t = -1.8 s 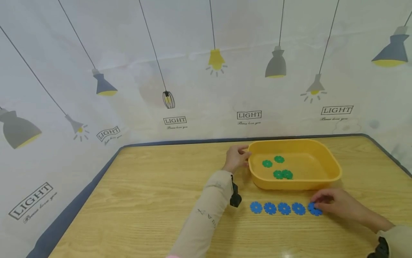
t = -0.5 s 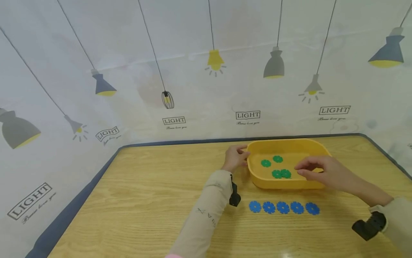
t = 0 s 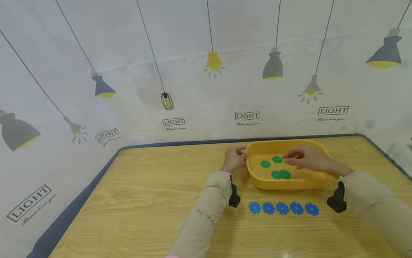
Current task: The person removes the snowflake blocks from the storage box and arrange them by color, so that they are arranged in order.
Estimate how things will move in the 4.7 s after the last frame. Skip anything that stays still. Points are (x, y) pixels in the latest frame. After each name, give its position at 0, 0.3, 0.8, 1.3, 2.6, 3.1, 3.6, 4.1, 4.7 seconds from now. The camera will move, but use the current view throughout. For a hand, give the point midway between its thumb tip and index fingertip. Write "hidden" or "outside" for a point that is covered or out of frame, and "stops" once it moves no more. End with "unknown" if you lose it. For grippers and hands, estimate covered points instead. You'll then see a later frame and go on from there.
green snowflake block: (285, 175) (285, 175) (284, 174) (284, 172) (281, 182) (269, 210) (261, 220) (259, 223) (258, 225)
right hand: (281, 158) (277, 161) (277, 170) (280, 171) (274, 177) (263, 203) (256, 212) (253, 216) (253, 209)

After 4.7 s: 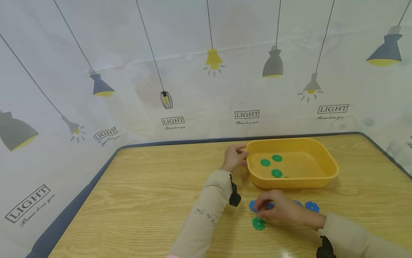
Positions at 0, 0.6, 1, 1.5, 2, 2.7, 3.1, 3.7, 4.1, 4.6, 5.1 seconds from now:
green snowflake block: (277, 173) (277, 173) (277, 173) (277, 173) (277, 174) (277, 172) (281, 171) (287, 167) (283, 186) (277, 217) (276, 219)
right hand: (254, 208) (270, 165) (271, 154) (272, 159) (270, 165) (273, 171) (276, 166) (282, 161) (278, 181) (271, 207) (270, 212)

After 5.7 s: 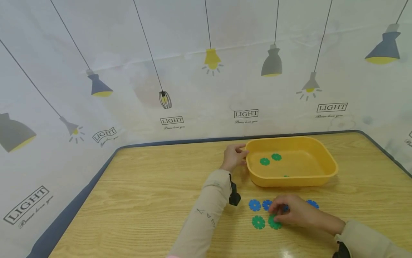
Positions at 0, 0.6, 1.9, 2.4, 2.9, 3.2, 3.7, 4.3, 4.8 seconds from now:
green snowflake block: (265, 161) (265, 161) (265, 161) (264, 162) (265, 165) (265, 165) (268, 165) (267, 161) (275, 175)
right hand: (268, 213) (272, 184) (260, 154) (260, 158) (261, 163) (262, 163) (264, 161) (264, 156) (271, 169)

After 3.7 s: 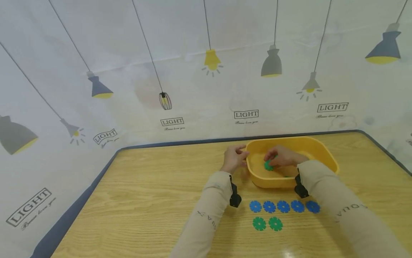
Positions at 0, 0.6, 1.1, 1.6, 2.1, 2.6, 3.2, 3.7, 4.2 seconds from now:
green snowflake block: (268, 166) (268, 162) (276, 176) (290, 203) (290, 216) (291, 222) stops
right hand: (264, 162) (265, 156) (271, 170) (284, 195) (283, 207) (283, 213) (283, 193) (274, 155) (269, 138)

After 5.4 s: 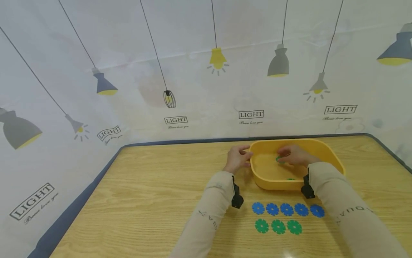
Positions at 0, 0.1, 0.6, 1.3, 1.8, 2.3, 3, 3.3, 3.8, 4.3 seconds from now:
green snowflake block: (279, 160) (279, 162) (278, 165) (279, 170) (279, 170) (280, 171) (287, 169) (291, 170) (302, 196) (308, 215)
right hand: (274, 155) (274, 157) (274, 162) (276, 166) (275, 169) (277, 169) (282, 164) (287, 165) (298, 189) (303, 207)

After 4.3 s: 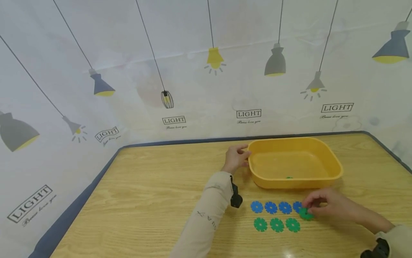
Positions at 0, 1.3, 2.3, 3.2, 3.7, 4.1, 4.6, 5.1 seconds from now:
green snowflake block: (306, 213) (309, 226) stops
green snowflake block: (290, 178) (290, 178) (290, 178) (290, 178) (282, 178) (281, 177) (283, 177) (288, 173)
right hand: (301, 205) (302, 166) (297, 166) (291, 174) (279, 174) (278, 176) (280, 175) (282, 167)

